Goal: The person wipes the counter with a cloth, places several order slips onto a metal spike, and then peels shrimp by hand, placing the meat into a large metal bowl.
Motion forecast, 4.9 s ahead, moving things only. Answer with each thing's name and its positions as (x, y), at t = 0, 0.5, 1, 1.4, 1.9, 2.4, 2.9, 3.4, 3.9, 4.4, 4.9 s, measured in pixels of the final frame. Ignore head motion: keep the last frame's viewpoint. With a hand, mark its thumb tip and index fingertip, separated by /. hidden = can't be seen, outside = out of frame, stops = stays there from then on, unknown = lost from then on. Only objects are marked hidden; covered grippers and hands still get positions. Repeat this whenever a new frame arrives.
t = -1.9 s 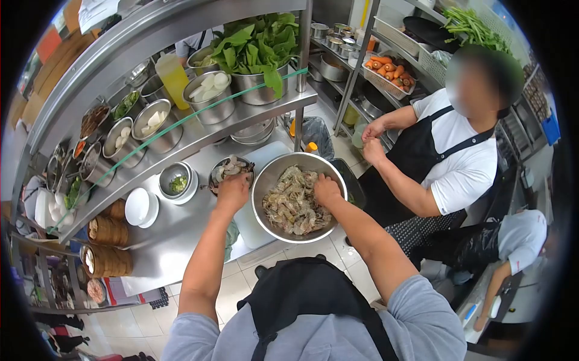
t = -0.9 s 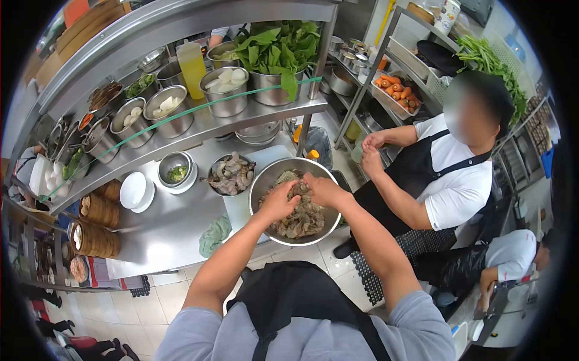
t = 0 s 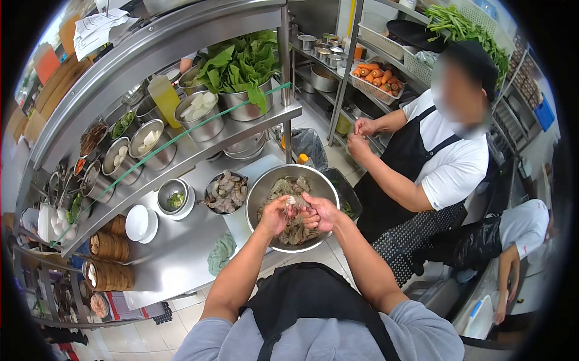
raw grey shrimp: (293, 203) (296, 191) (299, 201) (297, 214) (295, 219) (292, 219) (294, 221) (293, 210) (296, 210) (295, 211) (290, 206)
left hand: (284, 202)/(292, 197) (268, 194)/(276, 194) (296, 202)/(297, 190) (293, 214)/(296, 208) (292, 215)/(293, 213) (290, 215)/(296, 210) (291, 212)/(292, 215) (279, 219)/(278, 208) (292, 209)/(293, 203) (291, 208)/(289, 205) (290, 207)/(295, 199)
right hand: (305, 189)/(309, 207) (304, 176)/(305, 190) (302, 194)/(301, 204) (297, 207)/(297, 218) (295, 213)/(295, 222) (295, 204)/(295, 213) (295, 201)/(290, 218) (301, 196)/(301, 212) (297, 204)/(298, 211) (295, 202)/(297, 208) (295, 197)/(292, 203)

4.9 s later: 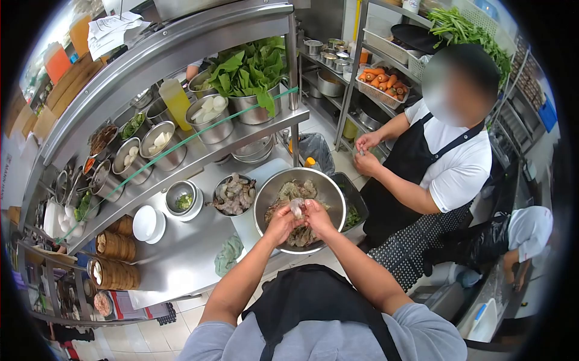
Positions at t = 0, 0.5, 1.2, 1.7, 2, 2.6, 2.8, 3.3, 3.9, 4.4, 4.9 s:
raw grey shrimp: (297, 208) (289, 209) (299, 210) (293, 213) (301, 225) (295, 229) (296, 230) (290, 228) (295, 228) (261, 210) (230, 194)
left hand: (297, 209)/(302, 201) (293, 210)/(296, 207) (298, 217)/(303, 206) (297, 215)/(299, 213) (290, 220)/(289, 208) (291, 223)/(291, 222) (293, 226)/(293, 224) (287, 223)/(288, 222) (295, 220)/(289, 223) (286, 227)/(284, 226) (233, 186)/(230, 190)
right hand: (302, 200)/(299, 206) (300, 212)/(299, 221) (312, 207)/(310, 214) (311, 213)/(311, 221) (309, 224)/(308, 227) (297, 232)/(301, 229) (297, 232)/(301, 229) (296, 230)/(298, 227) (293, 229)/(293, 232) (317, 203)/(316, 203) (315, 216)/(316, 212)

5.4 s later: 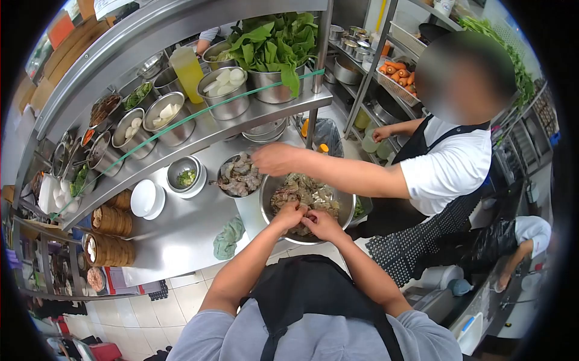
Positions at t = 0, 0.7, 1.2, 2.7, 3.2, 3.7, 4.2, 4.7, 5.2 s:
small raw grey shrimp: (304, 211) (310, 207) (257, 233) (218, 181) hidden hidden hidden hidden hidden
raw grey shrimp: hidden hidden hidden (320, 205) (321, 194) (308, 205) (310, 210) stops
left hand: (307, 203)/(306, 208) (302, 209)/(303, 205) (274, 198)/(273, 197) (225, 182)/(217, 178) (249, 182)/(248, 179) (310, 208)/(316, 195) (311, 207)/(315, 201) stops
right hand: (307, 215)/(310, 214) (308, 196)/(307, 206) (321, 187)/(325, 189) (319, 199)/(318, 198) (320, 194)/(315, 194) (312, 201)/(307, 199) (313, 207)/(309, 208) (313, 208)/(310, 209) (318, 199)/(310, 207)

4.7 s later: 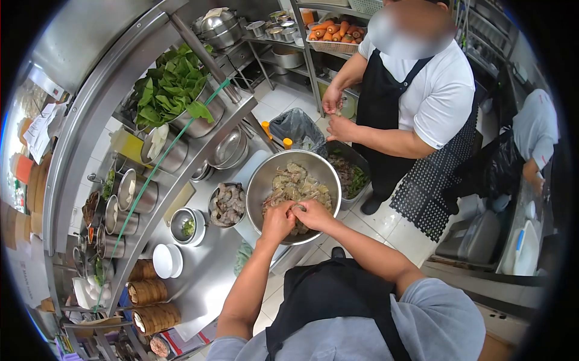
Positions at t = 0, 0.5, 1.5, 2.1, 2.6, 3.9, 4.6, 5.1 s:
raw grey shrimp: (298, 208) (295, 210) (291, 205) (296, 207) (296, 217) (284, 211) (289, 214) (287, 214)
left hand: (290, 208)/(293, 200) (291, 207)/(293, 200) (277, 212)/(277, 204) (295, 208)/(292, 204) (291, 207)/(294, 205) (278, 201)/(279, 195) (284, 210)/(286, 209) (283, 208)/(281, 210)
right hand: (294, 206)/(295, 207) (295, 195)/(293, 206) (296, 194)/(299, 211) (295, 203)/(301, 209) (296, 203)/(302, 211) (297, 202)/(305, 214) (292, 216)/(294, 212) (292, 218)/(297, 217)

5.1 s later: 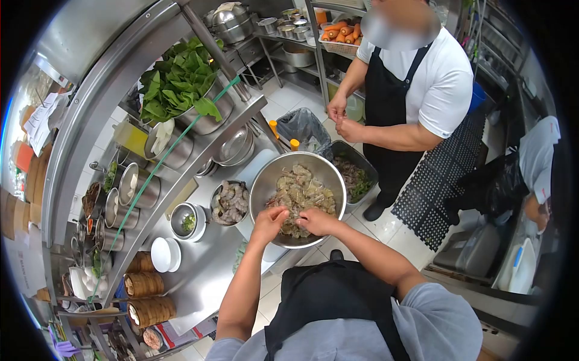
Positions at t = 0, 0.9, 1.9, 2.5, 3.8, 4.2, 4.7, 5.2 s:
raw grey shrimp: (290, 217) (241, 203) hidden hidden hidden hidden hidden hidden
raw grey shrimp: hidden hidden hidden hidden (295, 198) (301, 197) (309, 196) (293, 211)
left hand: (286, 210)/(285, 212) (231, 194)/(234, 194) (289, 184)/(287, 174) (290, 190)/(281, 185) (274, 198)/(278, 203) (279, 191)/(278, 184) (289, 191)/(290, 181) (289, 208)/(291, 198)
right hand: (295, 221)/(300, 220) (302, 180)/(304, 176) (314, 176)/(311, 165) (309, 183)/(306, 177) (298, 183)/(305, 201) (309, 187)/(315, 185) (307, 188)/(308, 192) (292, 204)/(292, 212)

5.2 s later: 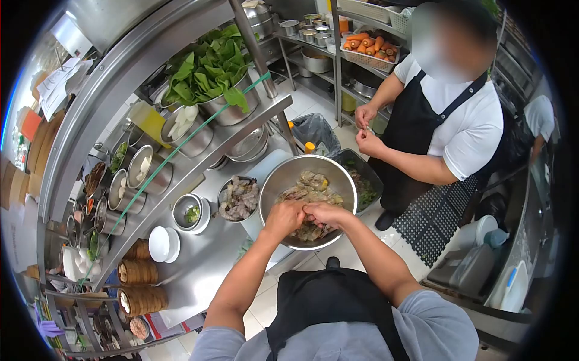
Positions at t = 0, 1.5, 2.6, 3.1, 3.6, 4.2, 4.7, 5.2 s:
raw grey shrimp: (305, 213) (305, 199) (296, 199) (294, 194) (305, 205) (321, 206) (300, 222) (305, 223)
left hand: (302, 209)/(304, 200) (288, 204)/(287, 195) (304, 199)/(308, 198) (299, 196)/(299, 202) (292, 194)/(291, 190) (318, 204)/(318, 199) (294, 217)/(296, 218) (305, 215)/(301, 220)
right hand: (304, 206)/(304, 214) (310, 196)/(305, 204) (309, 192)/(306, 202) (307, 196)/(308, 207) (317, 200)/(321, 211) (324, 204)/(322, 203) (304, 222)/(302, 218) (303, 224)/(306, 229)

